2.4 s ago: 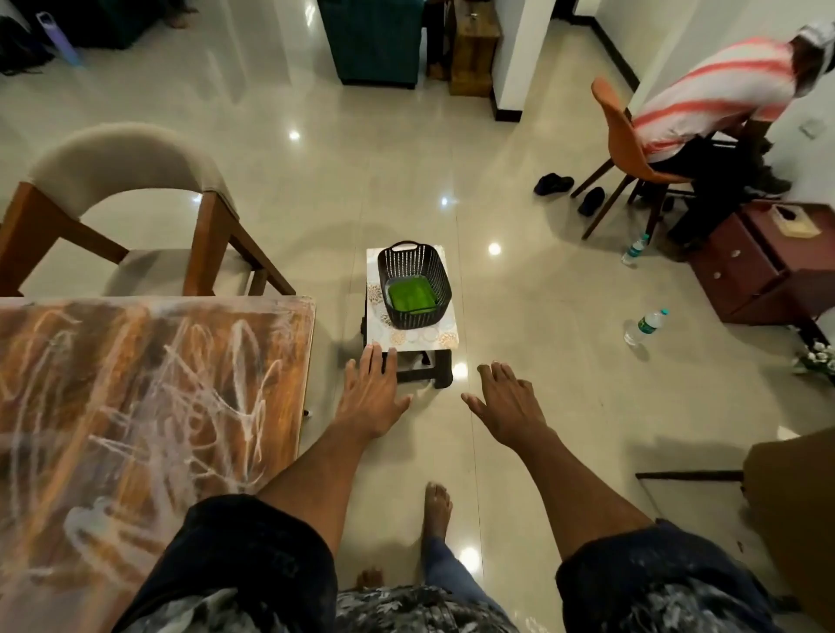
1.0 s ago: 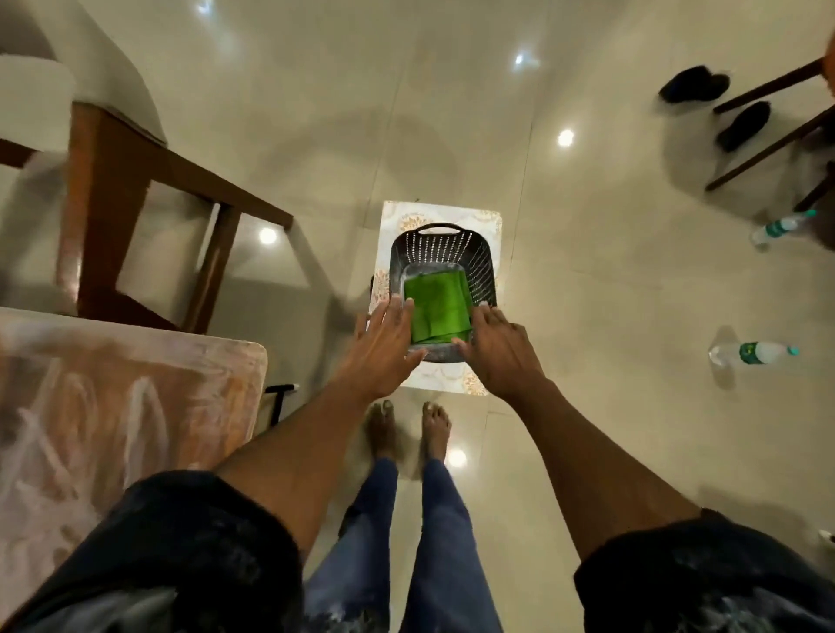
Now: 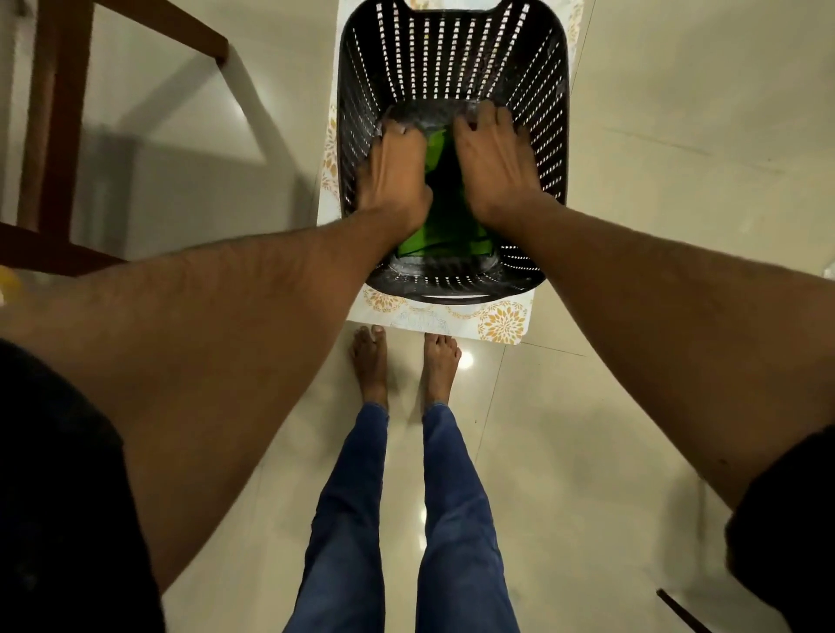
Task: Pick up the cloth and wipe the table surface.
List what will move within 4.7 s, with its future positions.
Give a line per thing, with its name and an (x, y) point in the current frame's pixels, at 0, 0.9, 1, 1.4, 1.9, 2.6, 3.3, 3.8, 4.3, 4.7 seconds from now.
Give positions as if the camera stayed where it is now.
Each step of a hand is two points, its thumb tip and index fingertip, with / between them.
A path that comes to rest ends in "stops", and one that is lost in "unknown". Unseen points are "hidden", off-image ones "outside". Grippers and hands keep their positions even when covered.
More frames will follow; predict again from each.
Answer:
green cleaning cloth: (445, 198) hidden hidden hidden hidden outside outside outside outside outside

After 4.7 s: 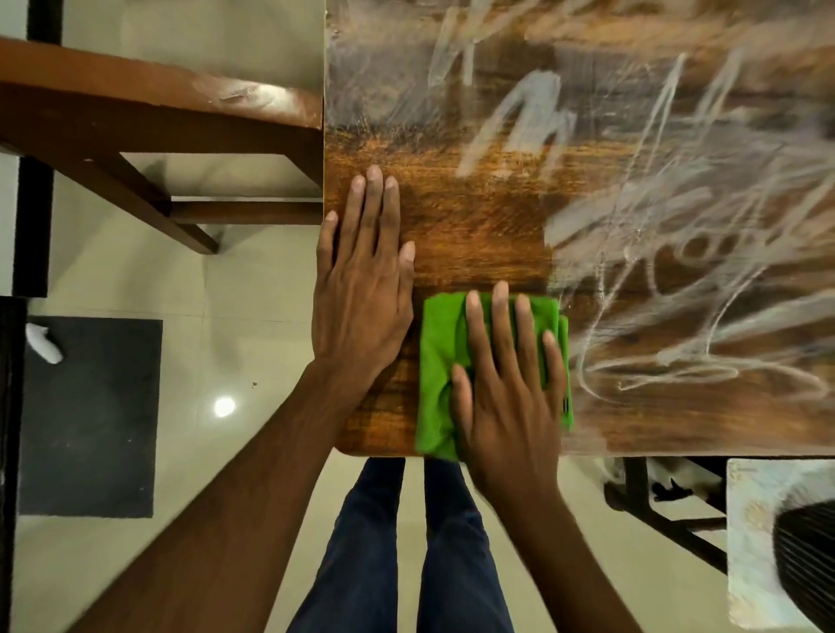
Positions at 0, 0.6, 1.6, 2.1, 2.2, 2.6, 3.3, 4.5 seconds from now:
green cleaning cloth: (493, 372) (491, 189) (573, 360) (552, 161) (554, 174) (673, 339) (674, 252) (824, 386)
left hand: (403, 242)/(382, 179) (397, 246)/(365, 182) (476, 267)/(451, 196) (475, 267)/(452, 198) (471, 267)/(453, 197) (466, 269)/(453, 198) (472, 271)/(466, 200) (472, 271)/(458, 201)
right hand: (468, 364)/(490, 302) (459, 160)/(484, 97) (557, 346)/(601, 290) (506, 154)/(546, 95) (513, 177)/(547, 115) (647, 337)/(683, 284) (629, 246)/(683, 183) (788, 382)/outside

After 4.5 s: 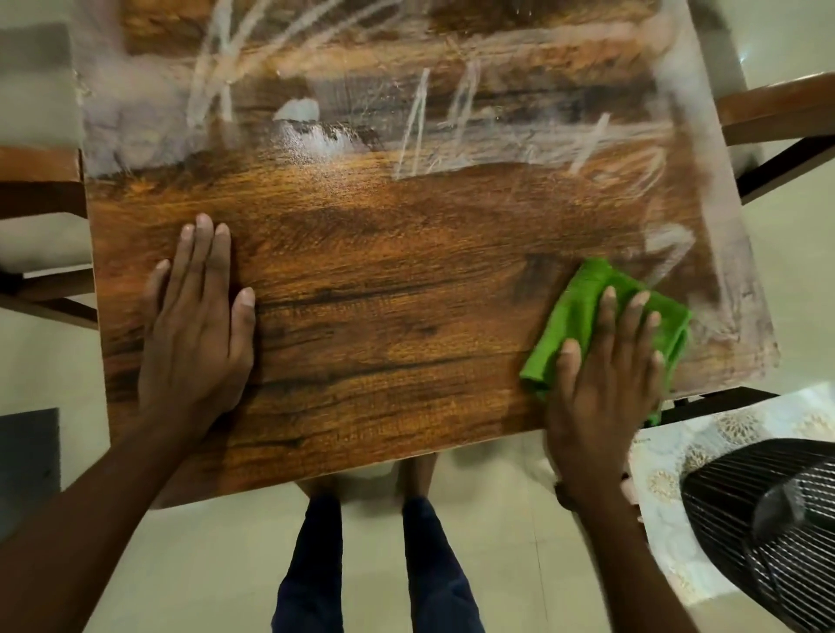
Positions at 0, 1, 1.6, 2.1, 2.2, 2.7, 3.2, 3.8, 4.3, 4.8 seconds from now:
green cleaning cloth: (607, 342) (611, 290) (653, 333) (647, 228) (677, 293) (666, 128) (729, 311) (618, 360) (714, 205) (538, 191)
left hand: (241, 292)/(213, 227) (494, 292)/(470, 230) (496, 292)/(476, 230) (494, 293)/(474, 229) (493, 293)/(471, 229) (493, 291)/(473, 229) (496, 293)/(475, 229) (501, 294)/(481, 230) (499, 293)/(476, 229) (497, 290)/(472, 227)
right hand: (576, 344)/(617, 299) (554, 289)/(591, 228) (613, 335)/(635, 276) (615, 238)/(630, 180) (650, 300)/(663, 243) (633, 125)/(644, 72) (703, 313)/(716, 255) (591, 379)/(606, 314) (693, 203)/(706, 147) (499, 208)/(506, 141)

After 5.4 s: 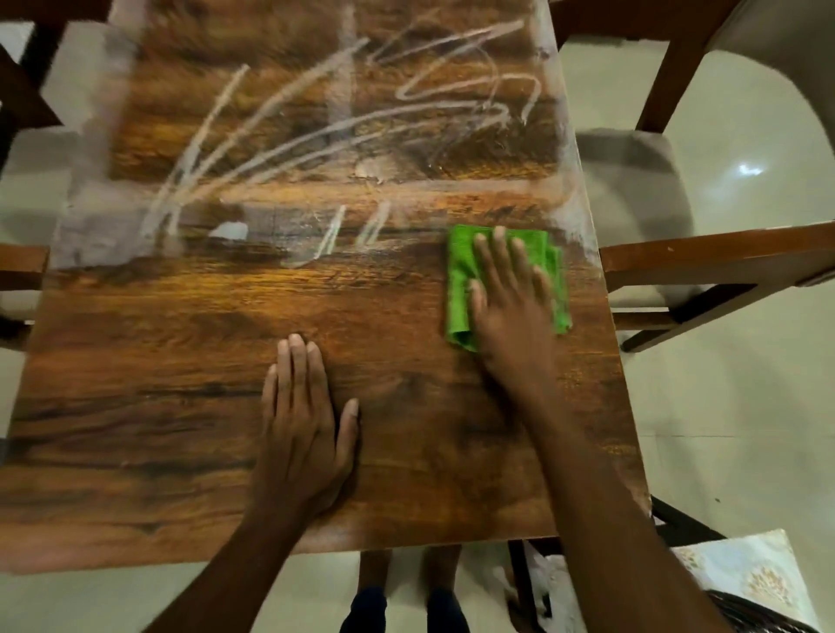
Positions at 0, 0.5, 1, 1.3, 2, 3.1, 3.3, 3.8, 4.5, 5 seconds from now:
green cleaning cloth: (505, 286) (352, 266) (497, 291) (554, 430) (551, 455) stops
left hand: (348, 398)/(306, 345) (346, 399)/(305, 346) (346, 397)/(304, 349) (347, 400)/(306, 350) (804, 375)/(710, 262) unknown
right hand: (476, 281)/(491, 235) (305, 264)/(319, 214) (465, 289)/(475, 246) (526, 433)/(538, 378) outside unknown

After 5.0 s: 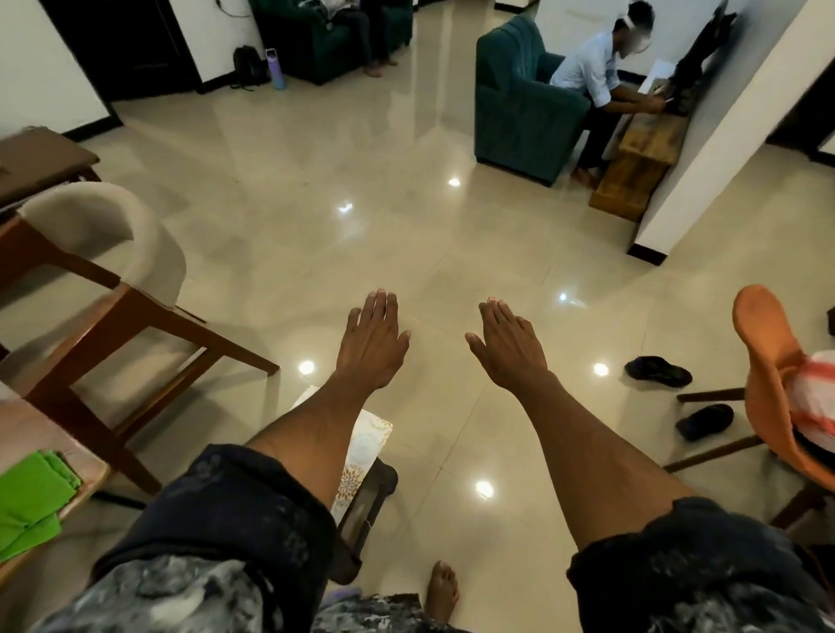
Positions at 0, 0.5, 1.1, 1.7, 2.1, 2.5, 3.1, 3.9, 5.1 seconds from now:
green cleaning cloth: (26, 502) (26, 502) (26, 502) (26, 502) (26, 502) (26, 502) (26, 502) (26, 502) (53, 492)
left hand: (403, 330)/(385, 294) (387, 297)/(368, 271) (340, 235)/(315, 217) (311, 219)/(280, 210) (256, 237)/(220, 234) (202, 222)/(165, 224) (117, 254)/(79, 272) outside (58, 524)/(52, 560)
right hand: (472, 331)/(487, 305) (446, 294)/(455, 273) (380, 223)/(382, 205) (344, 202)/(334, 189) (284, 223)/(268, 212) (224, 208)/(205, 197) (121, 227)/(91, 226) outside (63, 497)/(18, 532)

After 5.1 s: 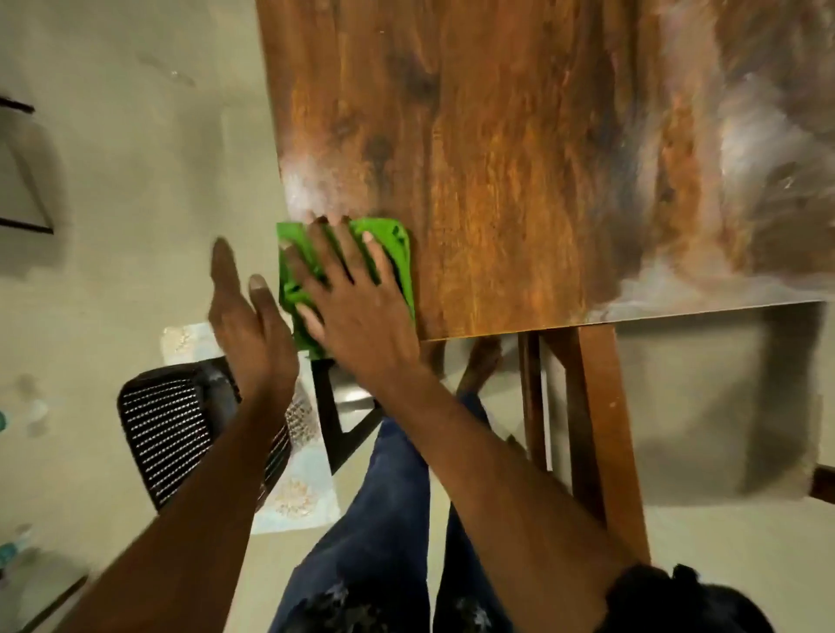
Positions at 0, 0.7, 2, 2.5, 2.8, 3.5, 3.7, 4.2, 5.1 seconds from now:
green cleaning cloth: (346, 281) (616, 251) outside (721, 179) outside outside outside outside outside
left hand: (248, 277)/(215, 245) (522, 173)/(509, 103) (583, 68)/outside (587, 71)/outside (588, 72)/outside (590, 73)/(570, 0) (593, 74)/(572, 0) (590, 73)/outside (789, 147)/(790, 67)
right hand: (300, 296)/(295, 231) (605, 260)/(640, 193) outside (724, 177)/(744, 103) outside outside outside outside outside

